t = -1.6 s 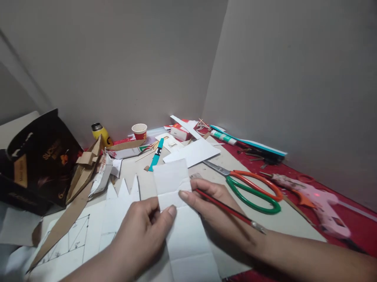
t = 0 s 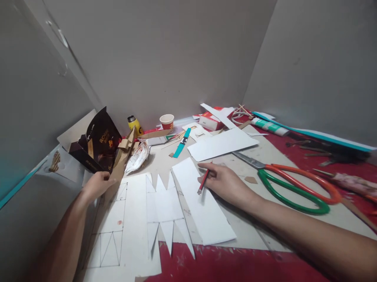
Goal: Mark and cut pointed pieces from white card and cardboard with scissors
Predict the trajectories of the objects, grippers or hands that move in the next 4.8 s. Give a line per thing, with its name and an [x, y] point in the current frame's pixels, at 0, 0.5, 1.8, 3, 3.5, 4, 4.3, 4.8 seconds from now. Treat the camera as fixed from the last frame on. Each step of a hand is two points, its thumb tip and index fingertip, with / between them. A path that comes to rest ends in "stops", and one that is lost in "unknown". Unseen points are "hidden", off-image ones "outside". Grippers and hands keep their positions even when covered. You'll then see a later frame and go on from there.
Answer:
white rectangular card strip: [200, 200] [197, 196] [203, 191] [199, 196] [205, 199] [204, 197] [205, 198] [193, 182]
pointed brown cardboard template: [113, 182] [179, 178] [214, 171] [213, 168] [226, 165] [228, 165] [227, 168] [212, 164]
red pencil: [204, 180] [209, 182] [223, 179] [228, 178] [233, 172] [234, 171] [236, 173] [228, 169]
left hand: [117, 179]/[115, 177] [167, 175]/[164, 187] [181, 171]/[175, 178] [197, 173]/[199, 168] [201, 176]/[204, 170] [201, 174]/[203, 171] [201, 176]/[203, 172] [192, 169]/[193, 167]
right hand: [199, 178]/[193, 167] [196, 172]/[192, 162] [199, 169]/[203, 165] [202, 161]/[203, 164] [205, 159]/[201, 159] [206, 157]/[200, 160] stops

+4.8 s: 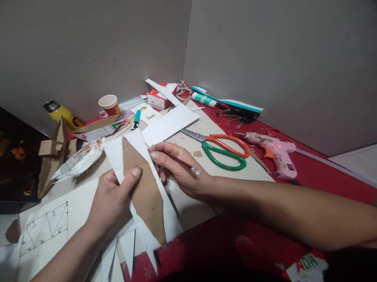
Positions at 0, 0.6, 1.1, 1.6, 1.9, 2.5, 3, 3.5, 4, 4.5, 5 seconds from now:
white rectangular card strip: [143, 186] [109, 169] [109, 174] [111, 182] [109, 183] [106, 187] [109, 188] [110, 180] [116, 175] [116, 173] [117, 176]
pointed brown cardboard template: [144, 189] [110, 169] [109, 174] [109, 181] [108, 181] [107, 187] [108, 188] [109, 178] [115, 173] stops
red pencil: [177, 160] [180, 188] [182, 187] [182, 193] [181, 194] [183, 203] [186, 206] [186, 198] stops
left hand: [140, 169]/[143, 164] [100, 151]/[104, 145] [92, 153]/[99, 146] [72, 150]/[86, 141] [68, 151]/[84, 140] [67, 153]/[80, 142] [73, 153]/[85, 144] [83, 151]/[98, 145] [109, 159]/[114, 146] [106, 158]/[115, 149] [104, 159]/[114, 153]
right hand: [150, 154]/[148, 157] [138, 202]/[138, 201] [135, 211]/[132, 199] [136, 217]/[134, 199] [133, 218]/[136, 202] [131, 230]/[135, 214] [131, 231]/[135, 218] [134, 217]/[139, 210] [135, 215]/[139, 206] stops

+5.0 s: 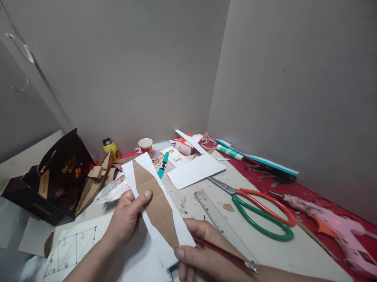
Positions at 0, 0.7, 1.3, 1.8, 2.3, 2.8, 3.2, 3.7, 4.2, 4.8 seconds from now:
white rectangular card strip: [157, 208] [145, 196] [157, 211] [156, 214] stops
pointed brown cardboard template: [157, 205] [145, 195] [156, 208] [157, 212] stops
red pencil: [223, 252] [174, 198] stops
clear plastic ruler: [221, 223] [221, 223] [202, 202] [158, 215] [169, 215] [169, 215] [170, 215] [175, 212] [177, 213] [170, 217]
left hand: [152, 190]/[157, 186] [147, 186]/[148, 179] [157, 198]/[162, 192] [158, 200]/[164, 195] [159, 201]/[165, 196] [160, 202]/[165, 197] [160, 202]/[167, 195] [161, 201]/[168, 196] [162, 201]/[168, 194] [160, 204]/[167, 197]
right hand: [171, 252]/[169, 248] [189, 195]/[175, 179] [215, 208]/[202, 196] [171, 218]/[157, 198] [175, 230]/[163, 217] [172, 231]/[172, 220] [173, 229]/[172, 217] [176, 224]/[173, 218] [178, 225]/[175, 219] [181, 225]/[173, 216]

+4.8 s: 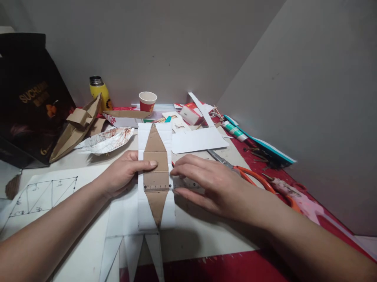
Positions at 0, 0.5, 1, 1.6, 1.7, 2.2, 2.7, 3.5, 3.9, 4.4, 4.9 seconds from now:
left hand: [160, 165]/[169, 159] [160, 166]/[168, 162] [161, 166]/[167, 162] [161, 164]/[168, 159] [161, 164]/[168, 159] [161, 164]/[169, 159] [161, 164]/[168, 159] [162, 165]/[170, 160] [162, 167]/[170, 159] [162, 167]/[168, 162] [159, 162]/[158, 167]

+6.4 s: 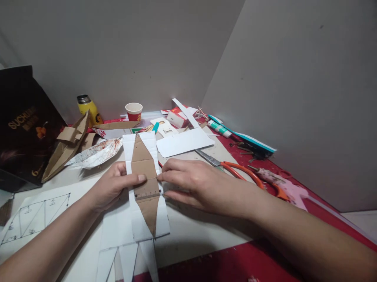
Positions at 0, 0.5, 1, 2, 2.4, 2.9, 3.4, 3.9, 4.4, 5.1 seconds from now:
white rectangular card strip: [145, 185] [139, 173] [134, 166] [141, 171] [142, 173] [143, 175] [147, 178] stops
pointed brown cardboard template: [145, 183] [139, 170] [133, 164] [141, 170] [141, 170] [142, 172] [146, 176] stops
clear plastic ruler: [177, 182] [174, 160] [176, 146] [181, 161] [180, 160] [181, 158] [183, 161] [182, 162] [183, 162] [186, 162]
left hand: [148, 177]/[154, 168] [142, 168]/[146, 156] [136, 159]/[140, 148] [144, 172]/[148, 155] [142, 167]/[149, 155] [142, 174]/[149, 158] [144, 178]/[146, 173] [129, 180]/[134, 176] [143, 179]/[150, 170] [146, 179]/[152, 171]
right hand: [168, 193]/[160, 188] [169, 186]/[162, 176] [154, 183]/[154, 177] [155, 184]/[153, 183] [155, 184]/[150, 180] [155, 183]/[153, 181] [155, 180]/[150, 181] [156, 180]/[152, 182] [157, 180]/[150, 180] [158, 178]/[154, 184]

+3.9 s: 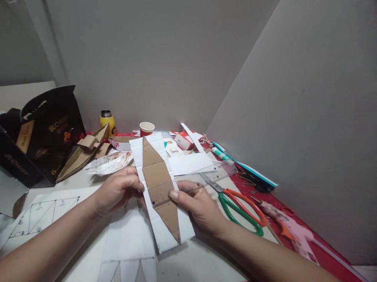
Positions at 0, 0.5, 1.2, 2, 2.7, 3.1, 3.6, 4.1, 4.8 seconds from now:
left hand: [146, 189]/[151, 186] [158, 190]/[164, 183] [160, 191]/[164, 185] [159, 187]/[162, 182] [151, 175]/[147, 182] [150, 186]/[153, 184] [157, 189]/[162, 182] [149, 196]/[159, 188] [156, 191]/[163, 182]

